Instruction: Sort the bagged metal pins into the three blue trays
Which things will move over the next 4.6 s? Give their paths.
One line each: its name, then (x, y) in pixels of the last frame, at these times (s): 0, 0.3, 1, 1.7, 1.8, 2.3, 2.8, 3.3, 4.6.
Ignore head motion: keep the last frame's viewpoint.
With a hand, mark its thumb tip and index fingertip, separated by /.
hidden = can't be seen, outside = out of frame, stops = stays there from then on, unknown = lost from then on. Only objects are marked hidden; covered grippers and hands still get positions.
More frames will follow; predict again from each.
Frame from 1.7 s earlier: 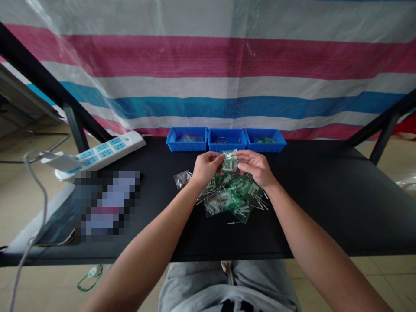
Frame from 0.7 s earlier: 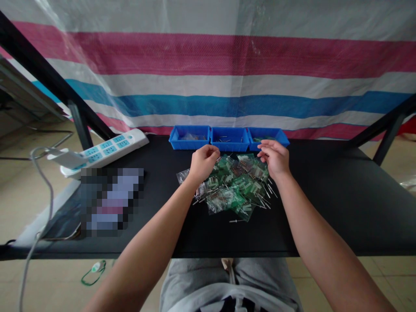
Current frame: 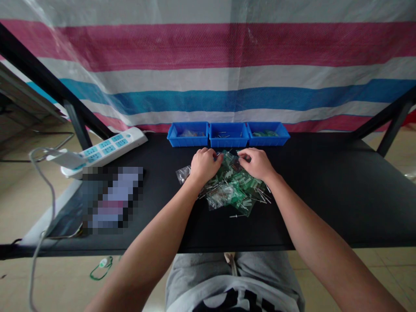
small green bag of pins: (227, 160) (227, 158) (233, 152) (232, 155) (232, 155) (235, 157) (230, 151) (256, 131) (263, 133)
left hand: (222, 155)/(216, 159) (218, 155)/(218, 158) (233, 154)/(226, 149) (220, 153)/(226, 157) (221, 154)/(226, 153) (224, 153)/(228, 153) (229, 156)/(224, 162) (222, 150)/(220, 152) (219, 160)/(222, 154)
right hand: (241, 159)/(237, 157) (240, 159)/(237, 157) (235, 153)/(240, 162) (238, 157)/(235, 152) (238, 157)/(236, 153) (239, 153)/(239, 151) (238, 156)/(238, 149) (261, 141)/(261, 135) (244, 155)/(241, 155)

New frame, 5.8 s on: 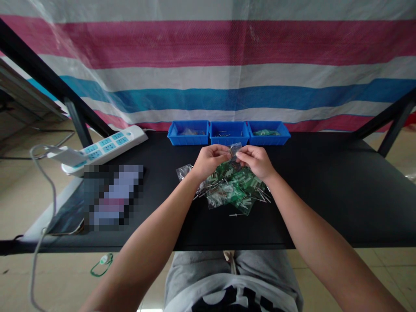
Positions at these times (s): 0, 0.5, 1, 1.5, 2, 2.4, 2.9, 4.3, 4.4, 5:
small clear bag of pins: (236, 153) (234, 152) (235, 154) (235, 155) (188, 132) stops
small green bag of pins: hidden hidden hidden hidden (223, 163) (223, 163) (223, 163) (233, 150) (234, 153) (232, 150)
left hand: (233, 157)/(229, 152) (226, 152)/(228, 153) (229, 153)/(227, 151) (230, 157)/(230, 153) (199, 143)/(194, 127) (209, 148)/(210, 138) (215, 158)/(217, 160) (232, 155)/(227, 153) (231, 157)/(227, 154) (230, 153)/(225, 145)
right hand: (236, 155)/(238, 158) (235, 156)/(234, 145) (239, 156)/(239, 140) (239, 154)/(237, 156) (239, 153)/(238, 150) (237, 158)/(234, 156) (236, 160)/(233, 161) (232, 157)/(234, 159) (233, 157)/(233, 157) (236, 158)/(237, 155)

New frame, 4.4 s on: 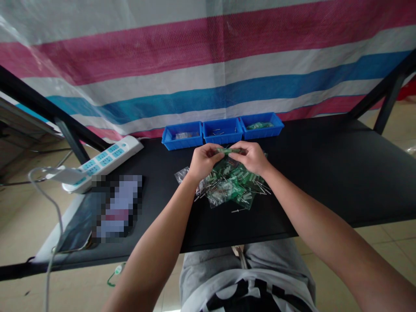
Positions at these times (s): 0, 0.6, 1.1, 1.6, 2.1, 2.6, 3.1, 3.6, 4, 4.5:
small green bag of pins: (228, 151) (225, 148) (253, 125) (257, 124) stops
small green bag of pins: hidden hidden hidden (226, 166) (226, 163) (228, 150) (227, 154) (226, 155) (227, 150) (223, 152)
left hand: (226, 155)/(222, 152) (224, 151)/(219, 144) (214, 146)/(211, 143) (216, 156)/(219, 154) (221, 157)/(222, 159) (224, 152)/(220, 145) (216, 153)/(221, 155) (218, 152)/(220, 150) (225, 149)/(221, 155) (225, 154)/(221, 151)
right hand: (228, 155)/(229, 154) (231, 155)/(232, 152) (252, 137)/(257, 119) (240, 148)/(237, 146) (232, 156)/(230, 156) (229, 152)/(229, 153) (231, 155)/(227, 150) (229, 157)/(224, 151) (230, 149)/(236, 160) (230, 153)/(228, 147)

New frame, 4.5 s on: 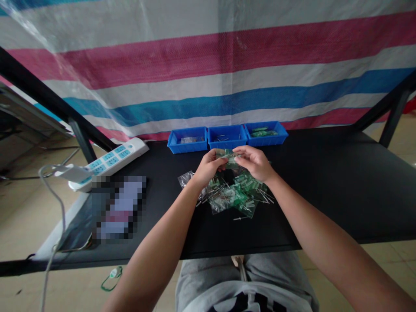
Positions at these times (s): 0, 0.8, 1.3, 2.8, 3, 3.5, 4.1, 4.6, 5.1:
small green bag of pins: (227, 158) (261, 132) stops
pile of bagged and loose pins: (233, 187) (233, 187) (233, 187) (233, 187) (233, 188) (229, 172) stops
left hand: (229, 160)/(225, 157) (219, 152)/(217, 149) (223, 161)/(224, 159) (209, 218)/(204, 166) (222, 220)/(221, 171) (225, 190)/(224, 157) (234, 195)/(217, 158) (231, 193)/(225, 156) (227, 155)/(225, 157)
right hand: (234, 159)/(233, 153) (260, 141)/(260, 133) (250, 150)/(247, 148) (266, 224)/(255, 166) (248, 226)/(240, 169) (228, 194)/(232, 157) (238, 173)/(237, 156) (231, 163)/(233, 165) (234, 154)/(235, 158)

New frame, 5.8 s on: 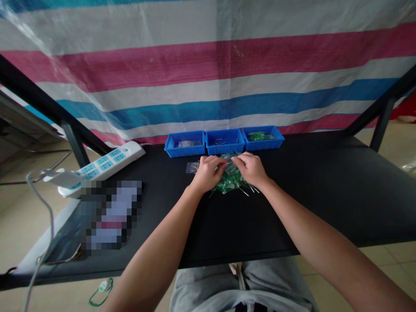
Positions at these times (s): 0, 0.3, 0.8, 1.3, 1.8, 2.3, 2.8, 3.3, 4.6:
loose metal pin: (231, 159) (231, 162) (229, 143) hidden hidden hidden hidden hidden hidden
small clear bag of pins: hidden hidden hidden (239, 158) (239, 158) (231, 159) (227, 160) (216, 151) (187, 142)
left hand: (226, 165)/(227, 165) (227, 165)/(228, 166) (210, 156)/(212, 152) (208, 161)/(211, 157) (212, 162)/(214, 159) (228, 166)/(227, 158) (224, 162)/(226, 163) (212, 154)/(210, 148) (212, 163)/(217, 159)
right hand: (232, 158)/(234, 166) (234, 162)/(233, 165) (240, 155)/(236, 141) (246, 156)/(243, 152) (243, 155)/(244, 157) (235, 158)/(239, 156) (236, 163)/(233, 169) (237, 160)/(237, 153) (241, 159)/(239, 157)

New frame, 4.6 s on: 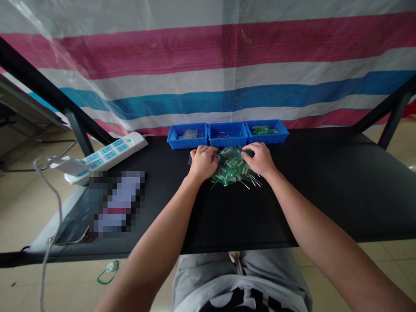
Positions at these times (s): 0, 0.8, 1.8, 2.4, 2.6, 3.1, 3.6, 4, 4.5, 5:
small clear bag of pins: hidden (228, 155) (233, 155) (231, 151) (230, 151) (188, 134) stops
small clear bag of pins: hidden hidden hidden hidden hidden hidden hidden (215, 163) (226, 155) (232, 151)
left hand: (214, 156)/(219, 152) (231, 166)/(228, 150) (228, 156)/(229, 154) (227, 156)/(228, 147) (227, 154)/(229, 154) (209, 148)/(202, 131) (207, 151)/(208, 144) (209, 168)/(210, 158) (224, 155)/(216, 153) (231, 154)/(227, 152)
right hand: (243, 153)/(241, 151) (233, 159)/(229, 155) (237, 153)/(237, 147) (234, 153)/(235, 153) (234, 151)/(236, 151) (241, 148)/(240, 147) (242, 152)/(239, 151) (241, 154)/(240, 152) (237, 155)/(235, 151) (237, 153)/(240, 158)

